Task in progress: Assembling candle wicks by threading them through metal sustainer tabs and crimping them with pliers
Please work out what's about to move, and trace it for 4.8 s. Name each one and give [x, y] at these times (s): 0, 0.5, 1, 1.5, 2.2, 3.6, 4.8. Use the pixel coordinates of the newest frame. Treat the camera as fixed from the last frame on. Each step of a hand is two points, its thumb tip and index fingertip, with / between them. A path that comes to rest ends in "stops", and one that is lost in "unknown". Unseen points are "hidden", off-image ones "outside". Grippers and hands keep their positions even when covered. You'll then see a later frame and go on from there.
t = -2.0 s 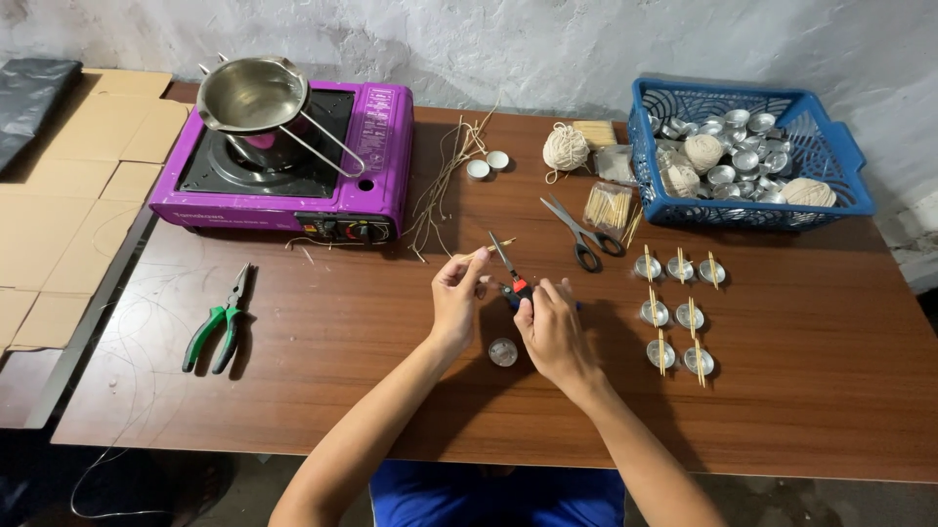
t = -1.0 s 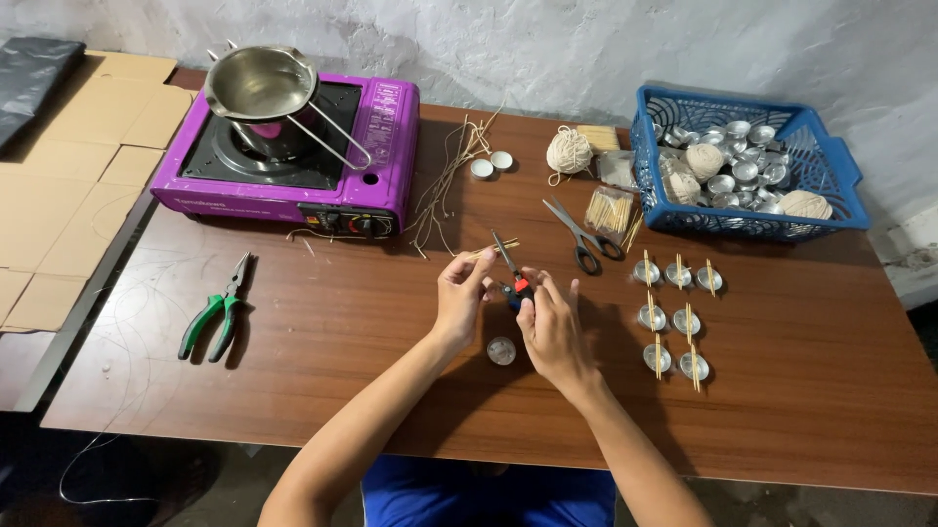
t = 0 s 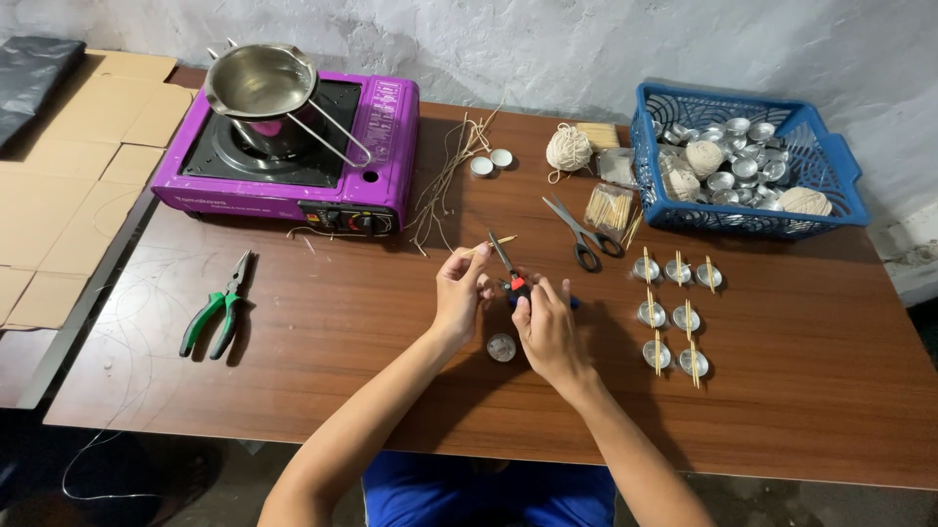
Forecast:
red-handled long-nose pliers: [517, 283] [519, 282] [519, 284] [517, 284] [520, 280] [534, 271] [533, 221]
pair of wooden toothpicks: [494, 244] [493, 245] [492, 245] [492, 245] [494, 244] [481, 245] [461, 228]
left hand: [486, 248]/[486, 261] [487, 249]/[488, 262] [486, 245]/[487, 260] [485, 249]/[486, 262] [486, 247]/[485, 263] [473, 243]/[476, 254] [463, 236]/[467, 237]
right hand: [520, 300]/[524, 302] [521, 301]/[528, 298] [520, 301]/[528, 300] [522, 301]/[529, 306] [525, 298]/[530, 304] [537, 292]/[541, 289] [518, 244]/[523, 223]

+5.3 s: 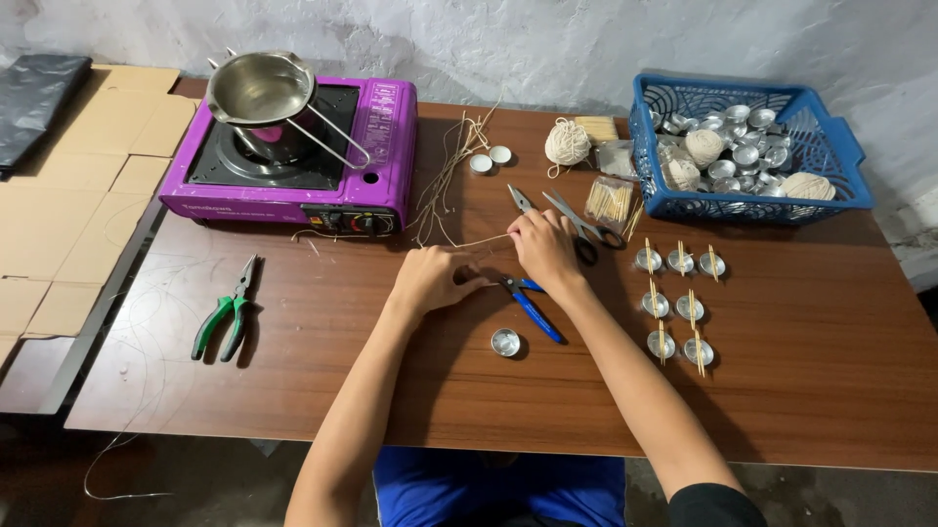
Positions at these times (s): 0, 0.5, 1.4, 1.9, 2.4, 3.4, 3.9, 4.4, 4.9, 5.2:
black-handled scissors: [585, 228] [585, 228] [585, 219] [518, 254] [507, 253] [561, 227] [582, 230] stops
pair of wooden toothpicks: [471, 256] [478, 289] [478, 289] [478, 289] [478, 289] [478, 289] [478, 289] [478, 289] [478, 289] [472, 293]
long wick string: [418, 244] [416, 236] [409, 234] [412, 235] [412, 234] [391, 235] stops
short wick piece: hidden hidden hidden hidden hidden [483, 225] [482, 224] [483, 224] [460, 202] [458, 195]
left hand: [481, 284]/[472, 273] [486, 233]/[484, 227] [484, 223]/[483, 223] [487, 222]/[481, 226] [492, 231]/[485, 235] [469, 223]/[476, 218] [479, 227]/[481, 222] [483, 229]/[477, 228] [454, 206]/[455, 204] [448, 203]/[461, 193]
right hand: [513, 235]/[515, 233] [537, 238]/[538, 225] [577, 254]/[591, 236] [508, 263]/[509, 275] [493, 272]/[496, 270] [556, 263]/[559, 252] [580, 261]/[591, 247] [575, 260]/[589, 239] [509, 269]/[507, 264] [485, 294]/[491, 288]

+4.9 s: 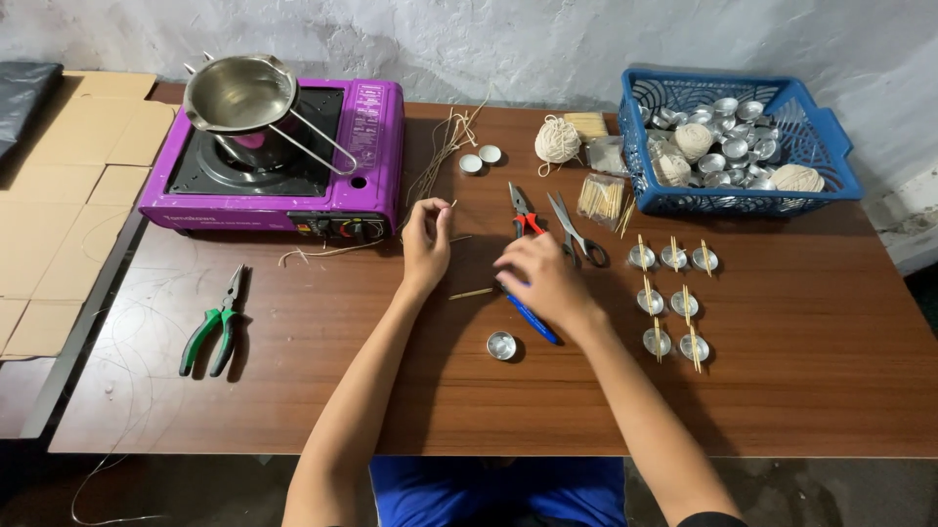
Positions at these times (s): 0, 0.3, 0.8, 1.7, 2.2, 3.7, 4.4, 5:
pair of wooden toothpicks: [471, 293] [465, 299] [523, 245] [535, 246] [533, 249] [526, 251] [523, 258] [524, 260]
short wick piece: [450, 206] [447, 200] [489, 225] [512, 244] [513, 248] [517, 251] hidden hidden
left hand: [444, 211]/[445, 209] [437, 209]/[450, 198] [485, 233]/[486, 224] [510, 249]/[504, 242] [519, 252]/[499, 240] [514, 255]/[513, 246] [514, 261]/[514, 252] [510, 266]/[510, 262]
right hand: [502, 273]/[500, 268] [478, 299]/[484, 293] [520, 255]/[520, 243] [523, 246]/[528, 238] [519, 250]/[524, 246] [522, 253]/[523, 245] [516, 260]/[518, 251] [514, 261]/[515, 255]

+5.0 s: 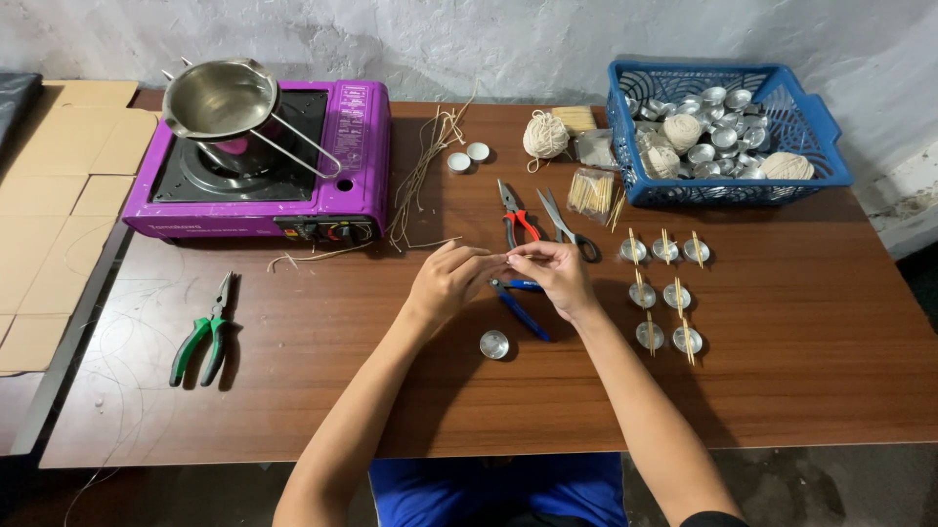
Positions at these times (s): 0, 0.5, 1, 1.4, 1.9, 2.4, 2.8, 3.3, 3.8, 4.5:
left hand: [499, 264]/[499, 260] [496, 258]/[499, 258] [495, 255]/[497, 256] [487, 260]/[478, 271] [504, 259]/[483, 267] [509, 260]/[494, 267] [508, 258]/[504, 257] [504, 255]/[502, 253] [502, 256]/[504, 253] [500, 268]/[497, 269]

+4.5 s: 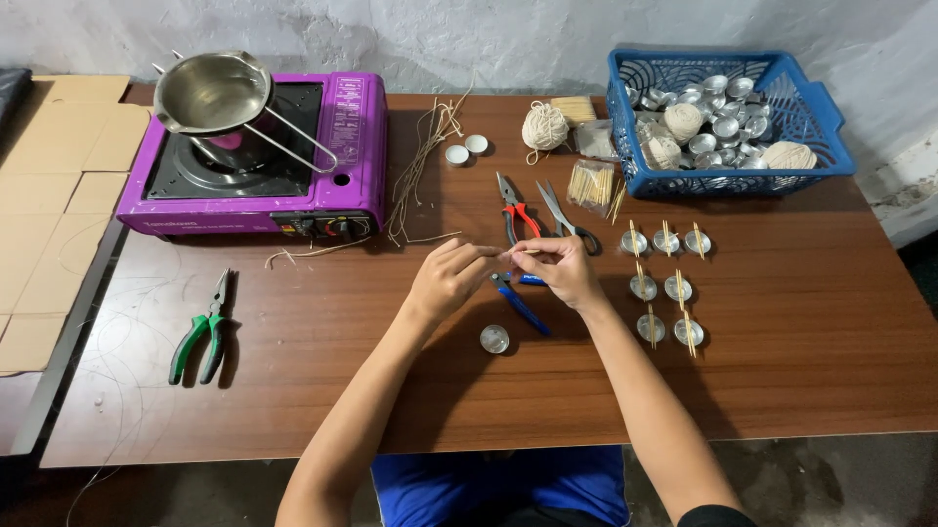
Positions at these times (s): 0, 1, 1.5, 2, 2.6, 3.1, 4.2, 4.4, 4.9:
red-handled long-nose pliers: [516, 211] [516, 211] [516, 211] [516, 211] [514, 210] [538, 248] [523, 259] stops
pair of wooden toothpicks: [520, 252] [508, 249] [509, 242] [501, 236] [493, 227] [485, 220] [493, 222] stops
left hand: [499, 262]/[497, 264] [497, 255]/[493, 261] [505, 248]/[498, 235] [492, 240]/[482, 225] [479, 229]/[464, 218] [477, 224]/[460, 212] [486, 224]/[475, 217] [489, 224]/[484, 217] [485, 236]/[485, 227]
right hand: [508, 258]/[506, 251] [519, 242]/[516, 244] [518, 240]/[517, 241] [527, 252]/[532, 244] [511, 232]/[531, 228] [567, 263]/[561, 252] [526, 273]/[528, 288] [532, 273]/[531, 286] [534, 274]/[530, 286]

